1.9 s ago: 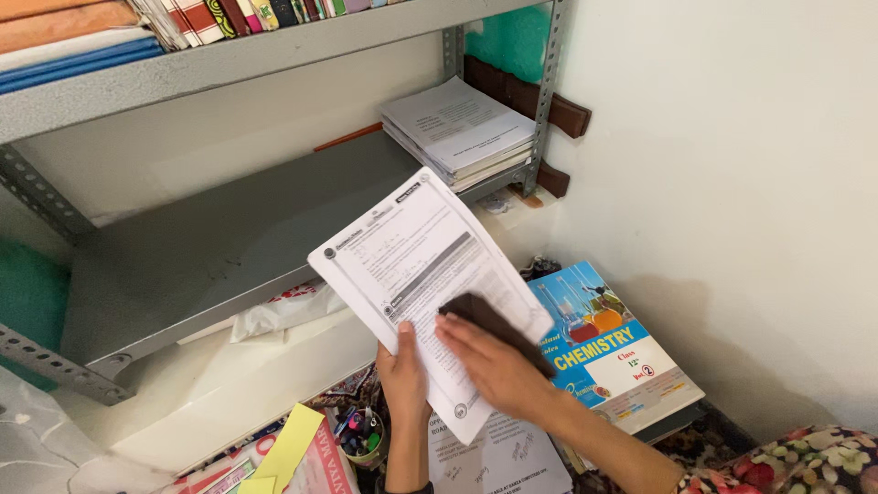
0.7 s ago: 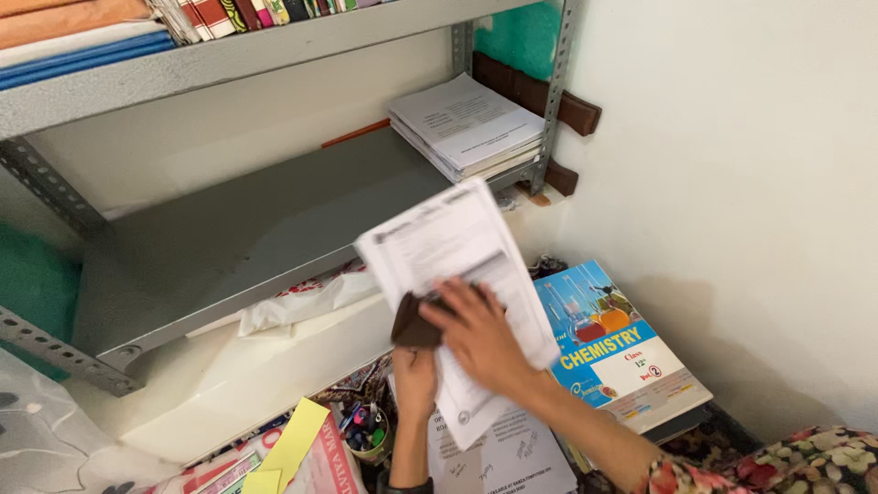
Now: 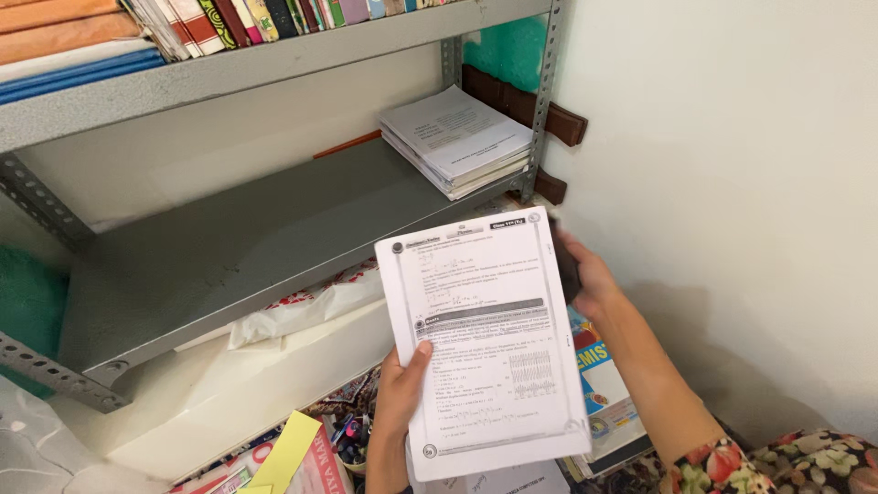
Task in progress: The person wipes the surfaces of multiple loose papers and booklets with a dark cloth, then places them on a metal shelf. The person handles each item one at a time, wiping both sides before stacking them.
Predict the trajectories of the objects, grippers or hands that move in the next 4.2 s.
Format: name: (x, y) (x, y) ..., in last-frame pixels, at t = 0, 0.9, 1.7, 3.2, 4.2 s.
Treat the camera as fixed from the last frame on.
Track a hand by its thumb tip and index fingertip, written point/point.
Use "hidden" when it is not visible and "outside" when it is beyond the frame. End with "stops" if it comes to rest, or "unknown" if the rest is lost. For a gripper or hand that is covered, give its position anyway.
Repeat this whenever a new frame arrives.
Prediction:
white physics notes booklet: (483, 343) (481, 278) (456, 316) (463, 321) (494, 329)
dark brown cloth: (564, 263) (511, 356) (468, 266) (548, 295) (472, 253)
left hand: (427, 343)/(437, 333) (489, 371)/(475, 308) (448, 339)/(441, 314) (427, 357)/(430, 340) (451, 342)/(462, 337)
right hand: (568, 240)/(549, 230) (507, 290)/(511, 257) (477, 317)/(469, 276) (516, 309)/(513, 297) (442, 271)/(432, 241)

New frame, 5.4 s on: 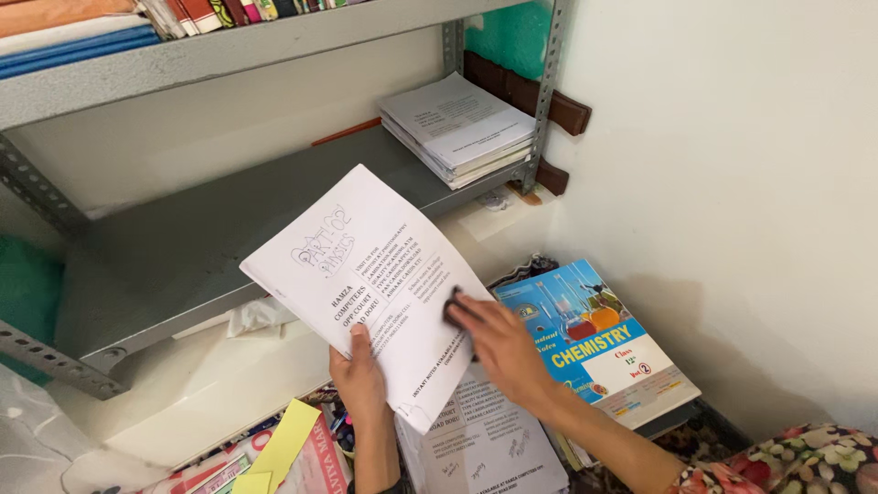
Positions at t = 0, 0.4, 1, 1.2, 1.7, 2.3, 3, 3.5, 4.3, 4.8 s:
white physics notes booklet: (377, 291) (389, 295) (450, 306) (454, 305) (506, 326) (499, 331) (457, 309) (480, 323) (461, 320) (459, 285)
dark brown cloth: (456, 310) (460, 297) (540, 296) (533, 282) (483, 333) (507, 280) (529, 305) (581, 333) (517, 327) (447, 334)
left hand: (358, 327)/(357, 311) (374, 326)/(374, 308) (421, 336)/(416, 319) (422, 336)/(419, 321) (464, 342)/(466, 318) (455, 335)/(463, 323) (428, 334)/(434, 321) (430, 337)/(390, 297) (431, 341)/(418, 302) (418, 323)/(420, 307)
right hand: (475, 340)/(452, 307) (488, 327)/(465, 299) (514, 288)/(512, 270) (518, 279)/(525, 254) (469, 321)/(481, 269) (505, 247)/(510, 202) (537, 259)/(534, 228) (540, 271)/(531, 267) (516, 274)/(499, 249) (446, 321)/(422, 282)

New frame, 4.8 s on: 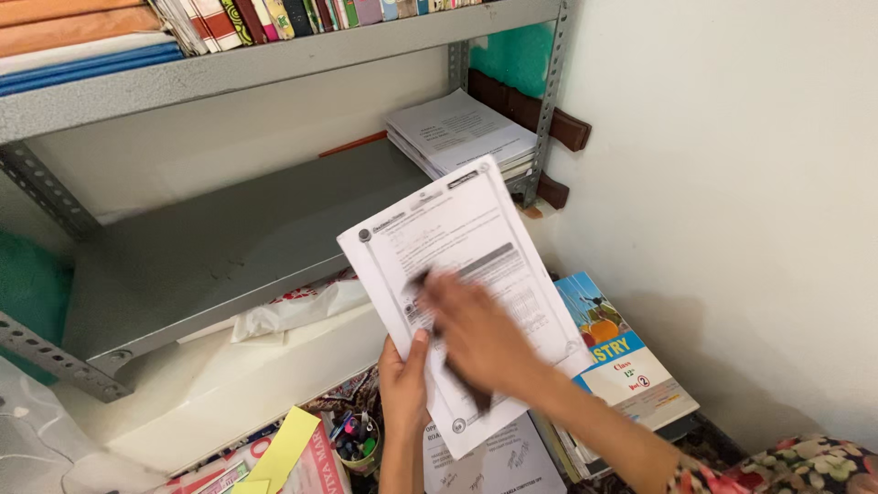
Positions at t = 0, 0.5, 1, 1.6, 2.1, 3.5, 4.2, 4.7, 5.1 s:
white physics notes booklet: (461, 295) (491, 322) (425, 292) (463, 325) (418, 305) (461, 285) (470, 255) (463, 267) (456, 309)
dark brown cloth: (450, 343) (483, 263) (462, 370) (521, 293) (502, 316) (532, 354) (505, 337) (554, 345) (575, 357)
left hand: (421, 332)/(423, 316) (438, 338)/(445, 318) (392, 335)/(389, 314) (420, 344)/(427, 331) (378, 338)/(382, 321) (479, 349)/(418, 305) (439, 352)/(419, 306) (432, 343)/(427, 325) (426, 342)/(424, 326)
right hand: (449, 331)/(426, 291) (477, 231)/(477, 181) (455, 361)/(433, 319) (536, 253)/(538, 215) (505, 275)/(494, 253) (510, 280)/(508, 277) (530, 274)/(510, 254) (535, 286)/(524, 275) (528, 294)/(522, 288)

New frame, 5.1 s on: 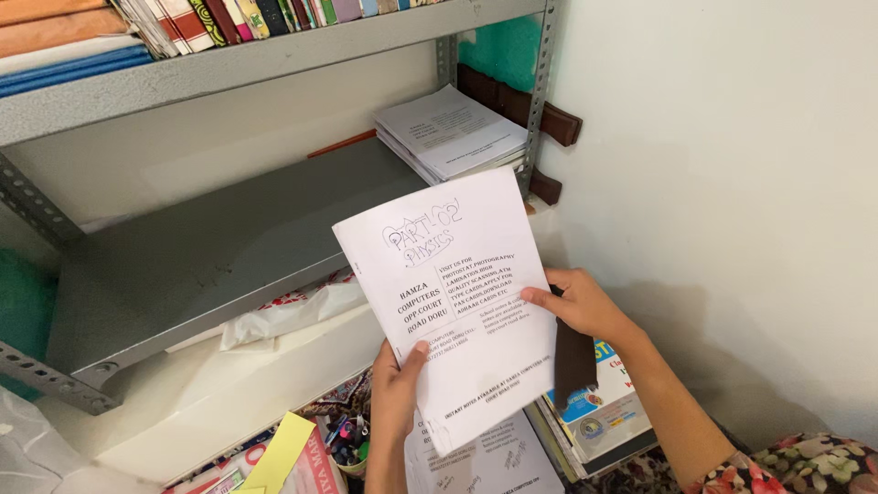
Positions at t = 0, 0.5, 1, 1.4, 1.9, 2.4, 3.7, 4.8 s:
white physics notes booklet: (453, 309) (459, 317) (494, 316) (547, 364) (454, 308) (379, 299) (444, 330) (421, 308)
dark brown cloth: (573, 357) (573, 334) (496, 405) (502, 372) (489, 410) (440, 407) (440, 283) (441, 330)
left hand: (422, 343)/(420, 327) (420, 338)/(426, 332) (442, 339)/(451, 336) (483, 361)/(491, 358) (414, 344)/(419, 332) (360, 346)/(363, 328) (412, 336)/(421, 329) (406, 335)/(414, 324)
right hand: (525, 293)/(520, 286) (563, 255)/(557, 252) (464, 352)/(457, 298) (485, 312)/(494, 260) (473, 344)/(462, 301) (449, 390)/(416, 362) (472, 293)/(444, 277) (444, 371)/(426, 334)

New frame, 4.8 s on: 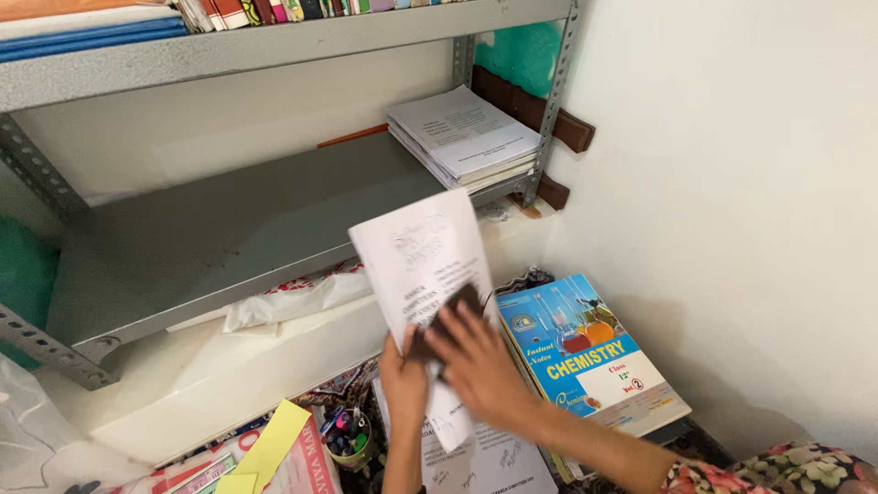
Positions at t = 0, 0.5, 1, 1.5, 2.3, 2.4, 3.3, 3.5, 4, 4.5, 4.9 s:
white physics notes booklet: (428, 302) (454, 311) (472, 316) (448, 297) (491, 267) (473, 285) (481, 333) (482, 326) (530, 386) (472, 335) (425, 322)
dark brown cloth: (447, 324) (521, 263) (538, 268) (455, 293) hidden hidden (575, 288) (541, 290) (565, 284) (522, 309) (539, 325)
left hand: (412, 327)/(419, 318) (430, 328)/(440, 322) (438, 340)/(431, 313) (429, 336)/(434, 329) (476, 347)/(478, 307) (495, 351)/(485, 305) (429, 336)/(429, 328) (441, 338)/(441, 327) (480, 367)/(484, 345) (416, 337)/(422, 331) (357, 333)/(358, 321)
right hand: (448, 365)/(432, 327) (523, 279)/(523, 260) (515, 273)/(516, 257) (445, 337)/(434, 293) (478, 352)/(474, 312) (491, 338)/(484, 309) (592, 260)/(590, 241) (564, 286)/(555, 247) (522, 314)/(532, 266) (522, 301)/(525, 275) (536, 309)/(519, 304)

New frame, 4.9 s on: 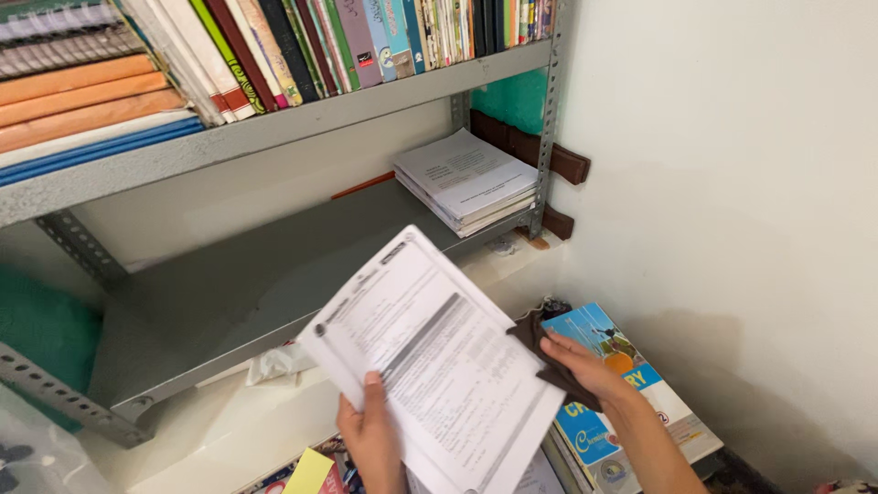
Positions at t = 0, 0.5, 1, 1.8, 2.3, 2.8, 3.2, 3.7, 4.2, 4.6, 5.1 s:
white physics notes booklet: (432, 364) (362, 279) (421, 165) (459, 171) (467, 175) stops
dark brown cloth: (551, 357) (516, 348) (483, 224) (488, 226) (500, 288) (471, 444) (462, 442) (459, 433) (452, 324) (498, 345) (559, 317)
white chemistry notes booklet: (538, 478) (538, 478) (538, 478) (538, 478) (538, 478) (538, 478) (469, 479) (476, 456) (433, 372) (420, 333) (490, 354)
left hand: (370, 379)/(371, 367) (327, 313)/(321, 300) (377, 181)/(360, 173) (432, 198)/(399, 193) (431, 270)/(424, 263) (439, 465)/(410, 449) (428, 472)/(411, 458) (437, 454)/(433, 426) (389, 385)/(391, 371) (385, 350)/(390, 333) (433, 349)/(404, 321)
right hand: (546, 341)/(531, 336) (532, 333)/(507, 313) (480, 213)/(473, 220) (482, 209)/(490, 225) (497, 275)/(493, 286) (473, 479)/(463, 439) (459, 478)/(457, 436) (456, 450)/(465, 419) (472, 362)/(446, 310) (509, 373)/(507, 317) (559, 310)/(554, 295)

